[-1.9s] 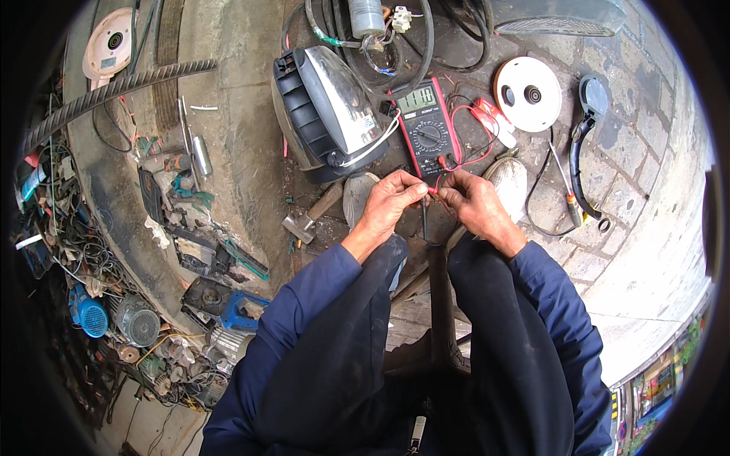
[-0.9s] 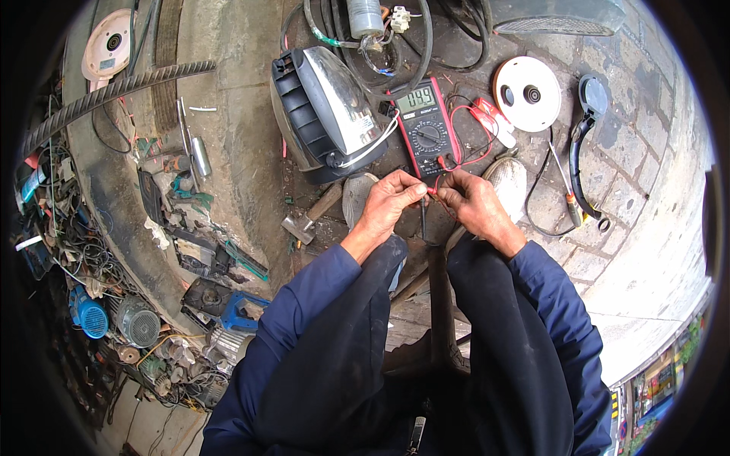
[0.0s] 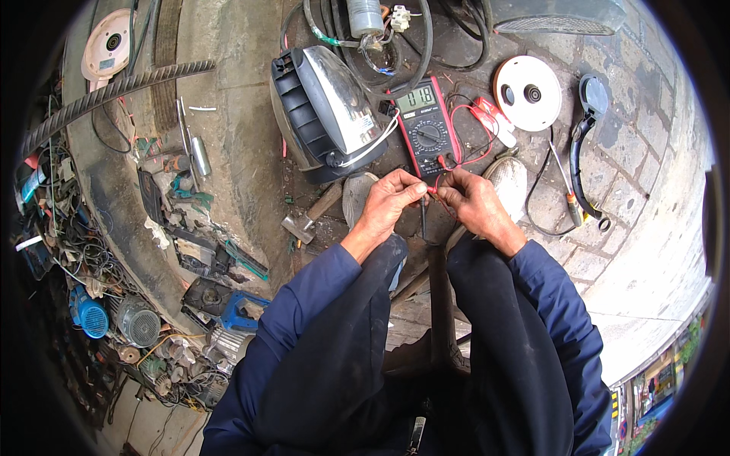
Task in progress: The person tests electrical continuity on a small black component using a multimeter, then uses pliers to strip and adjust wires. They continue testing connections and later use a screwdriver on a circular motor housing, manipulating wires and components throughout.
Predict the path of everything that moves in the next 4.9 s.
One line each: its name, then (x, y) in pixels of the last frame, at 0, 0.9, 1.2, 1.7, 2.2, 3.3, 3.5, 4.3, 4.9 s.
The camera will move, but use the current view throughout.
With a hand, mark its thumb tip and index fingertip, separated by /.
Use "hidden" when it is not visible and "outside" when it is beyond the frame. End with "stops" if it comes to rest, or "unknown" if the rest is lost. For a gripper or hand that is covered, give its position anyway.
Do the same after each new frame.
red multimeter probe: (435, 190) (434, 185) (434, 190) (434, 191) (435, 190) (452, 160) (462, 155) (480, 165) (470, 168)
black multimeter probe: (423, 212) (423, 211) (423, 212) (423, 212) (423, 212) (437, 197) (450, 197) (480, 184) (466, 184)
left hand: (421, 186)/(421, 185) (421, 185)/(421, 185) (421, 184)/(420, 184) (420, 186)/(420, 185) (421, 185)/(420, 185) (418, 166)/(419, 168) (425, 164)/(430, 166) (408, 184)/(400, 165) (421, 199)/(414, 181)
right hand: (440, 192)/(447, 192) (444, 186)/(449, 188) (444, 188)/(448, 189) (443, 188)/(447, 191) (442, 190)/(447, 192) (400, 255)/(415, 255) (426, 224)/(443, 173) (474, 162)/(471, 160) (472, 160)/(465, 161)

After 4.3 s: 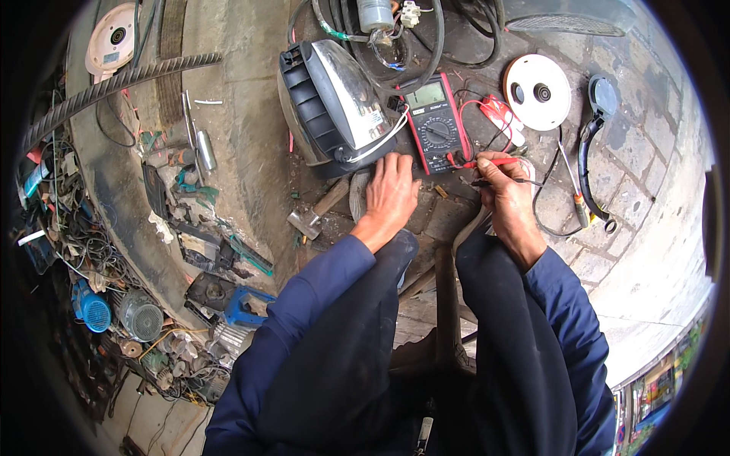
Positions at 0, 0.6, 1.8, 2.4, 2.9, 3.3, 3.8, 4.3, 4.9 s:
red multimeter probe: (488, 163) (479, 166) (457, 179) (457, 179) (456, 180) (455, 181) (460, 169) (457, 160) (462, 179)
black multimeter probe: (488, 182) (474, 182) (461, 190) (462, 189) (460, 191) (460, 191) (453, 193) (450, 186) (461, 199)
small loose black switch component: (417, 182) (427, 187) (435, 188) (437, 188) (436, 191) (437, 192) (434, 201) (428, 199) (427, 212)
left hand: (415, 180)/(407, 161) (428, 196)/(422, 178) (434, 199)/(428, 181) (432, 197)/(430, 183) (431, 194)/(430, 186) (433, 194)/(431, 186) (424, 188)/(427, 184) (418, 181)/(426, 182) (422, 196)/(431, 195)
right hand: (482, 160)/(479, 158) (480, 158)/(473, 158) (465, 167)/(457, 172) (465, 167)/(457, 172) (462, 167)/(455, 173) (462, 167)/(455, 172) (455, 170)/(449, 173) (428, 211)/(435, 190) (429, 221)/(430, 196)

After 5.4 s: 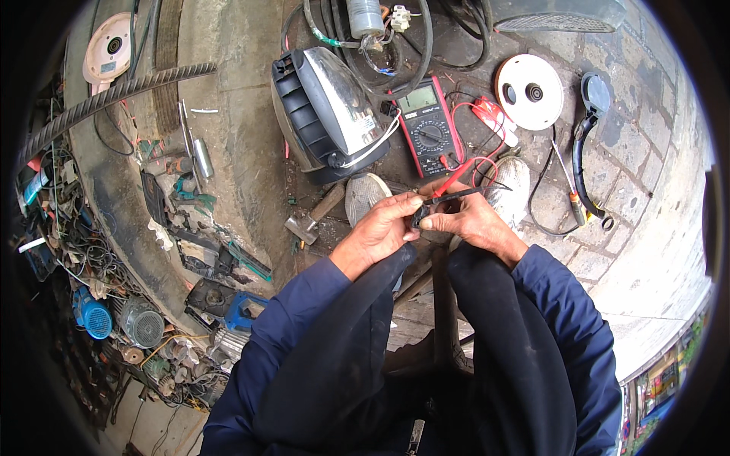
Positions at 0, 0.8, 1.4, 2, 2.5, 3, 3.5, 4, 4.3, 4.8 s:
left hand: (412, 200)/(421, 199) (409, 203)/(424, 198) (413, 201)/(424, 202) (410, 201)/(429, 193) (409, 202)/(428, 194) (409, 203)/(429, 193) (411, 203)/(429, 192) (414, 203)/(419, 201) (416, 205)/(418, 198) (419, 219)/(415, 196)
right hand: (422, 224)/(423, 196) (419, 225)/(416, 202) (429, 212)/(419, 202) (424, 225)/(417, 200) (419, 226)/(416, 200) (420, 227)/(415, 202) (419, 227)/(416, 204) (439, 194)/(434, 186) (444, 181)/(437, 185) (450, 180)/(439, 185)

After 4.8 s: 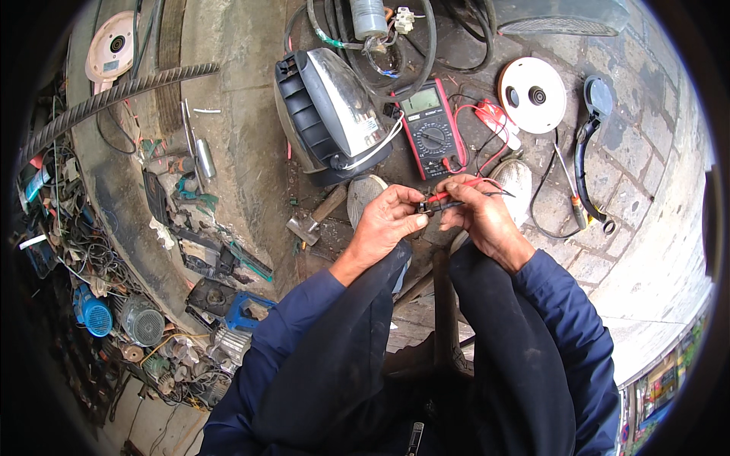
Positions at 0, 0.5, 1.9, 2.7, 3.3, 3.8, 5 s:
red multimeter probe: (451, 192) (450, 190) (448, 190) (486, 138) stops
black multimeter probe: (454, 203) (454, 203) (451, 204) (506, 162) hidden hidden hidden
small loose black switch component: (423, 209) (423, 208) (424, 206) (424, 202) (419, 209) (376, 221) (268, 179)
black kettle switch with white wires: (392, 109) (392, 109) (392, 109) (392, 109) (392, 109) (393, 112) (296, 128)
steel kettle with black handle: (332, 114) (332, 114) (332, 114) (332, 114) (332, 114) (332, 114) (303, 108)
left hand: (421, 221)/(417, 198) (422, 221)/(419, 199) (424, 220)/(417, 198) (420, 203)/(425, 187) (415, 205)/(419, 198) (397, 221)/(395, 226) (295, 166)/(289, 148)
right hand: (452, 183)/(441, 188) (451, 183)/(440, 188) (456, 180)/(448, 184) (493, 154)/(490, 160) (428, 117)/(428, 142) (412, 112)/(409, 129) (309, 190)/(323, 187)

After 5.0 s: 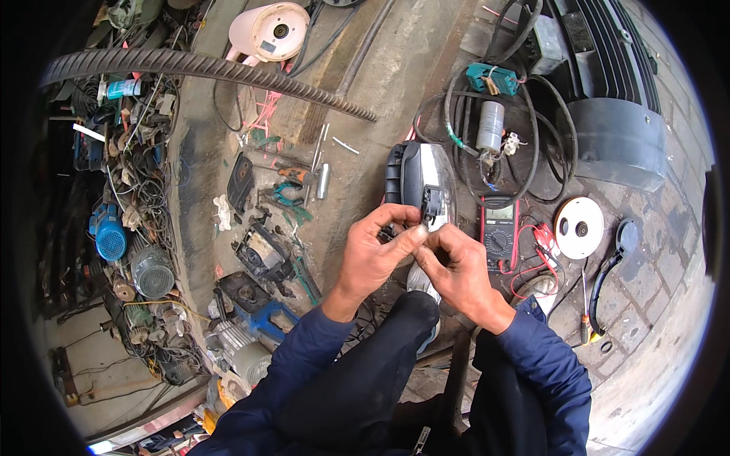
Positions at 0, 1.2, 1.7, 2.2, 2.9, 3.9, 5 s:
small loose black switch component: (394, 229) (381, 237) (381, 238) (396, 236) (364, 257) (359, 292) hidden
black kettle switch with white wires: (432, 204) (425, 219) (424, 222) (432, 221) (393, 234) (374, 290) (391, 298)
steel kettle with black handle: (420, 182) (409, 186) (405, 186) (403, 185) (403, 185) (401, 199) (402, 190)
left hand: (420, 229)/(417, 214) (412, 235)/(413, 229) (411, 234)/(412, 229) (424, 234)/(423, 230) (388, 257)/(380, 241) (376, 297)/(378, 287) (386, 294)/(392, 291)
right hand: (416, 249)/(426, 251) (437, 206)/(429, 212) (436, 210)/(429, 217) (444, 216)/(437, 215) (411, 241)/(406, 236) (391, 294)/(388, 288) (513, 278)/(511, 277)

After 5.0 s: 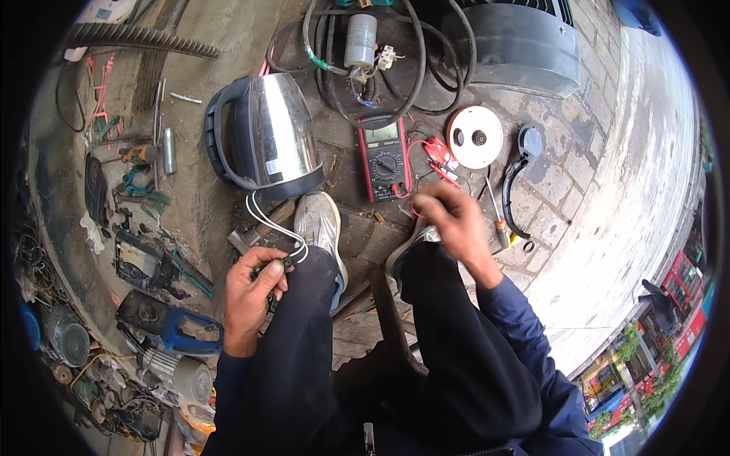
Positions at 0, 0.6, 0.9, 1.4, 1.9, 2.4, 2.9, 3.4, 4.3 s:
black kettle switch with white wires: (286, 263) (289, 259) (305, 254) (294, 266) (301, 257) (293, 248) (305, 247) (275, 248) (282, 250)
steel kettle with black handle: (270, 135) (270, 135) (270, 135) (270, 135) (270, 135) (270, 135) (270, 135) (284, 134) (304, 132)
teal-handled needle-nose pliers: (138, 183) (138, 183) (138, 183) (144, 180) (181, 146) (360, 248) (372, 238) (360, 238) (371, 229)
left hand: (279, 261)/(285, 254) (294, 260)/(300, 251) (312, 259)/(316, 251) (302, 268)/(302, 258) (294, 259)/(304, 249) (273, 247)/(289, 237) (280, 242)/(297, 238) (252, 237)/(276, 244) (257, 228)/(285, 236)
right hand: (419, 202)/(416, 202) (329, 199)/(328, 192) (159, 193)/(151, 177) (165, 181)/(152, 159) (215, 181)/(222, 170) (377, 271)/(381, 258) (379, 262)/(383, 254) (366, 262)/(370, 253) (377, 251)/(369, 243)

